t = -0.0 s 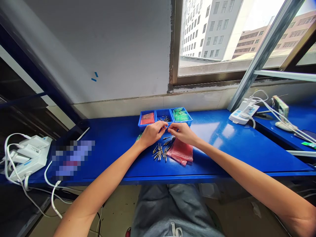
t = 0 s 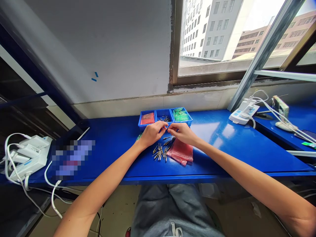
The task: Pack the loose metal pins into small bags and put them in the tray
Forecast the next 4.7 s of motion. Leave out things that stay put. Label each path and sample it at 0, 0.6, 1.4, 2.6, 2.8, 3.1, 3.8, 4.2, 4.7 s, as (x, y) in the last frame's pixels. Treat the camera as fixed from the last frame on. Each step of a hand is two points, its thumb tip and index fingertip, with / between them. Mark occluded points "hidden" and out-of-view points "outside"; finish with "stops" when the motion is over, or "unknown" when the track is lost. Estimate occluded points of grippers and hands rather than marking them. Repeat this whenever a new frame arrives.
metal pin: hidden hidden hidden hidden hidden (167, 135) (167, 131) (167, 131) (168, 127)
left hand: (166, 128)/(168, 126) (166, 128)/(168, 127) (167, 128)/(168, 128) (166, 135)/(166, 134) (164, 138)/(164, 137) (165, 134)/(165, 135) (168, 132)/(167, 130) (167, 131)/(167, 131) (166, 129)/(169, 125)
right hand: (168, 130)/(169, 134) (168, 128)/(168, 130) (170, 127)/(168, 128) (174, 123)/(171, 126) (169, 131)/(169, 134) (169, 134)/(169, 136) (168, 131)/(172, 135) (167, 133)/(171, 137) (171, 129)/(169, 132)

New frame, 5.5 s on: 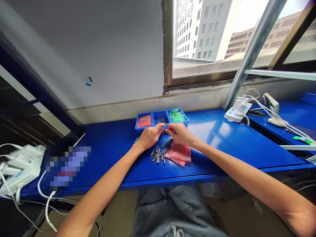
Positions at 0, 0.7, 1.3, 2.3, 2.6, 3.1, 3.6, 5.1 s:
left hand: (162, 130)/(165, 126) (167, 130)/(164, 133) (162, 130)/(164, 124) (165, 132)/(168, 133) (164, 129)/(166, 130) (161, 126)/(162, 122) (163, 133)/(164, 132) (163, 133)/(164, 132)
right hand: (167, 130)/(169, 134) (167, 132)/(164, 133) (167, 131)/(165, 133) (168, 132)/(166, 134) (168, 129)/(167, 132) (170, 125)/(168, 127) (172, 124)/(169, 125) (169, 130)/(169, 133)

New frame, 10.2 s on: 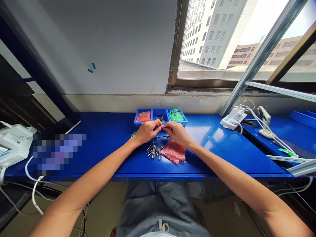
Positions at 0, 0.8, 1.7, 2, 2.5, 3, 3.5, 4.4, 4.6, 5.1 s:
small green plastic bag: (134, 134) (134, 134) (134, 134) (134, 134) (134, 134) (134, 134) (134, 134) (151, 128) (154, 126) (161, 130)
left hand: (163, 127)/(161, 127) (157, 131)/(160, 130) (160, 134)/(161, 135) (159, 135)/(159, 135) (158, 132)/(159, 132) (157, 127)/(160, 126) (146, 125)/(146, 127) (146, 133)/(153, 131) (153, 132)/(157, 127) (157, 131)/(163, 125)
right hand: (164, 128)/(164, 130) (163, 130)/(164, 133) (164, 134)/(162, 136) (163, 135)/(162, 137) (165, 133)/(163, 135) (169, 134)/(162, 134) (167, 134)/(167, 137) (165, 133)/(164, 135) (164, 132)/(162, 129) (161, 132)/(162, 134)

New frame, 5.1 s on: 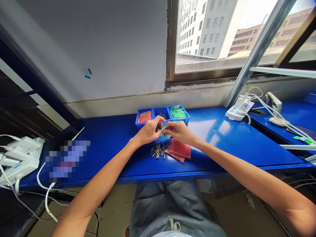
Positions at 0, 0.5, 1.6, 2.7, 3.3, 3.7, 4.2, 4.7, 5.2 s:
small green plastic bag: (162, 130) (163, 130) (165, 122) (167, 122) (178, 113) stops
left hand: (160, 130)/(165, 124) (158, 127)/(164, 123) (162, 122)/(162, 124) (168, 129)/(166, 127) (161, 126)/(166, 124) (165, 124)/(171, 120) (177, 119)/(180, 118) (176, 119)/(179, 120) (174, 117)/(178, 116)
right hand: (163, 131)/(165, 133) (164, 129)/(164, 131) (169, 122)/(170, 118) (168, 123)/(170, 121) (184, 113)/(181, 113) (186, 115)/(182, 117) (183, 115)/(183, 121) (185, 115)/(181, 118) (184, 117)/(181, 117)

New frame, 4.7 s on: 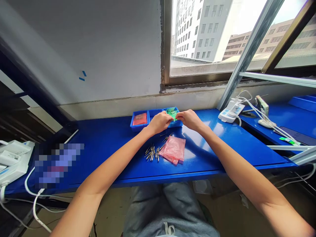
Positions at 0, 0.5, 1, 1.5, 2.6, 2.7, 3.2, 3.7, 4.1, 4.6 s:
bunch of metal pins: (153, 153) (153, 153) (153, 153) (155, 152) (159, 138) stops
left hand: (170, 121)/(174, 122) (169, 119)/(172, 119) (155, 137)/(154, 137) (160, 154)/(153, 141) (158, 130)/(161, 130) (156, 129)/(159, 129) (153, 135)/(152, 134) (155, 135)/(155, 135) (153, 130)/(155, 130) (154, 128)/(154, 127)
right hand: (179, 118)/(176, 120) (178, 119)/(176, 119) (164, 132)/(163, 134) (163, 138)/(165, 136) (164, 137)/(164, 137) (164, 136)/(164, 138) (163, 134)/(162, 135) (162, 135)/(159, 134) (159, 129)/(157, 129) (159, 130)/(159, 134)

